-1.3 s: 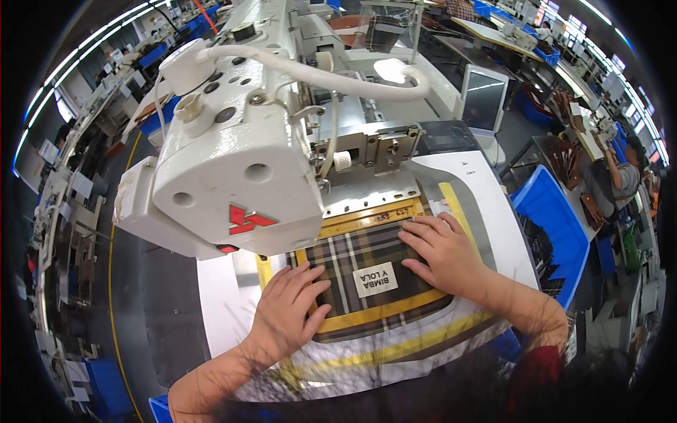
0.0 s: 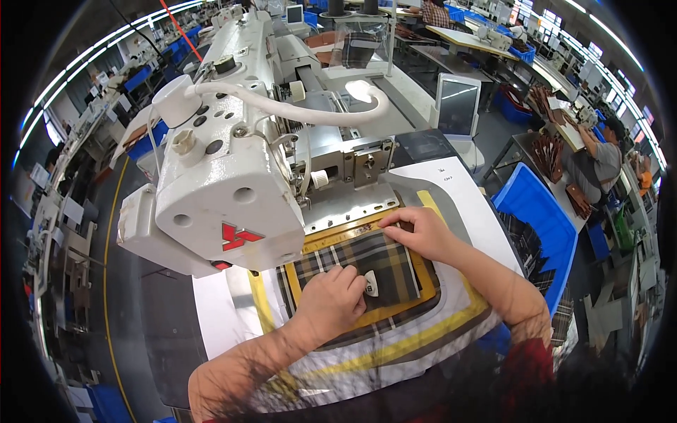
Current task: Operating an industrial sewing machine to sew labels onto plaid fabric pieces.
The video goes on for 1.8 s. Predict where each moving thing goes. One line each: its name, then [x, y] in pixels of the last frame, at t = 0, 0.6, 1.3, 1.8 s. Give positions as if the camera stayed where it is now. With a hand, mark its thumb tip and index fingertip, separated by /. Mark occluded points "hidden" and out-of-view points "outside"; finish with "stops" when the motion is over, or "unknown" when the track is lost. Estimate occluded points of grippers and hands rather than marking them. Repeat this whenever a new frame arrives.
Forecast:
left hand: [358, 296]/[356, 288] [369, 288]/[367, 254] [339, 309]/[335, 277] [331, 312]/[329, 281]
right hand: [390, 228]/[387, 221] [395, 227]/[402, 220] [403, 254]/[399, 241] [405, 253]/[399, 244]

